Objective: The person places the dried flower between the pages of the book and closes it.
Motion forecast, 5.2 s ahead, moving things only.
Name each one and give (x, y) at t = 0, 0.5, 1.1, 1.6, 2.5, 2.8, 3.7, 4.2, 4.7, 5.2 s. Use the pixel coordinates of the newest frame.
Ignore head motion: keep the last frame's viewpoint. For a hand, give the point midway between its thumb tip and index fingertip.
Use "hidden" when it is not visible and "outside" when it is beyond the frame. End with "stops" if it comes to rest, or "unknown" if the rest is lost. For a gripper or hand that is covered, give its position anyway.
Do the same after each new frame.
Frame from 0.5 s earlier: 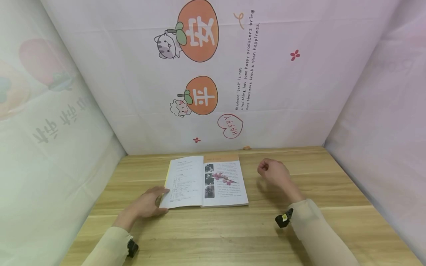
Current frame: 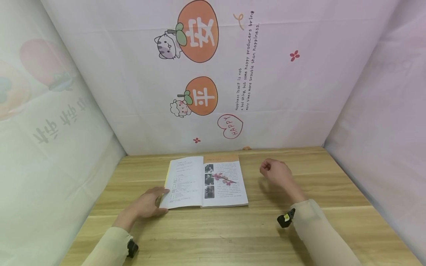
right hand: (266, 168) (268, 170) (269, 170) (271, 170) (273, 171) (275, 171) (276, 173) (278, 175) stops

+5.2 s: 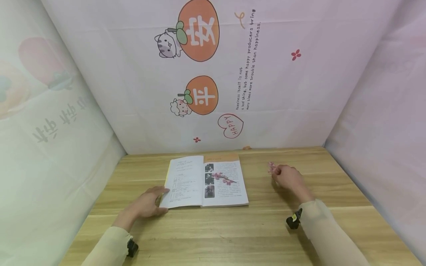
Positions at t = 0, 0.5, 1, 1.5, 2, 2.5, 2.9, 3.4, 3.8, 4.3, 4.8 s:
right hand: (279, 176) (281, 177) (281, 177) (281, 178) (282, 179) stops

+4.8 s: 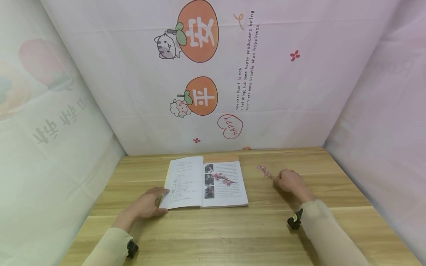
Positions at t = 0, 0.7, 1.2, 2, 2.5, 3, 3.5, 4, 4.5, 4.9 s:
pink dried flower sprig: (266, 172) (266, 172) (265, 172) (265, 167) (265, 165) (266, 162) (266, 161) (265, 160) stops
right hand: (283, 182) (280, 180) (281, 185) (279, 181) (277, 178) (275, 176) (274, 175) stops

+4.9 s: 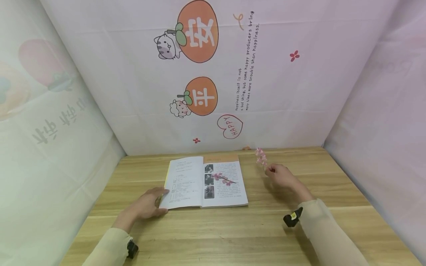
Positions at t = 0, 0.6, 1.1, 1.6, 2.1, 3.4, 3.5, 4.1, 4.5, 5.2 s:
pink dried flower sprig: (262, 159) (260, 159) (257, 160) (255, 160) (254, 160) (250, 159) (249, 159) (248, 159) (247, 159) (244, 160)
right hand: (271, 173) (270, 173) (268, 174) (266, 175) (264, 175) (260, 175) (260, 175) (259, 175) stops

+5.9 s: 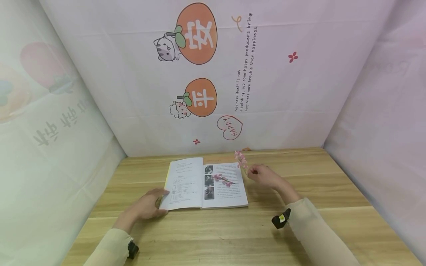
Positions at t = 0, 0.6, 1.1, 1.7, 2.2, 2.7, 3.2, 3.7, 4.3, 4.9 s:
pink dried flower sprig: (241, 161) (239, 161) (238, 161) (236, 162) (235, 164) (233, 166) (230, 167) (230, 168) (228, 170) (224, 180)
right hand: (253, 176) (252, 176) (252, 177) (250, 176) (248, 178) (246, 178) (244, 180) (243, 181) stops

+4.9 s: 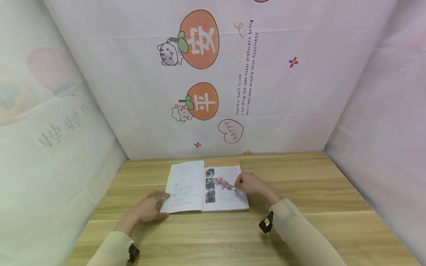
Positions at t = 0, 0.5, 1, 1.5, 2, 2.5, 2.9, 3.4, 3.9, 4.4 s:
right hand: (242, 186) (242, 186) (243, 188) (245, 189) (247, 191) (250, 193) (252, 195) stops

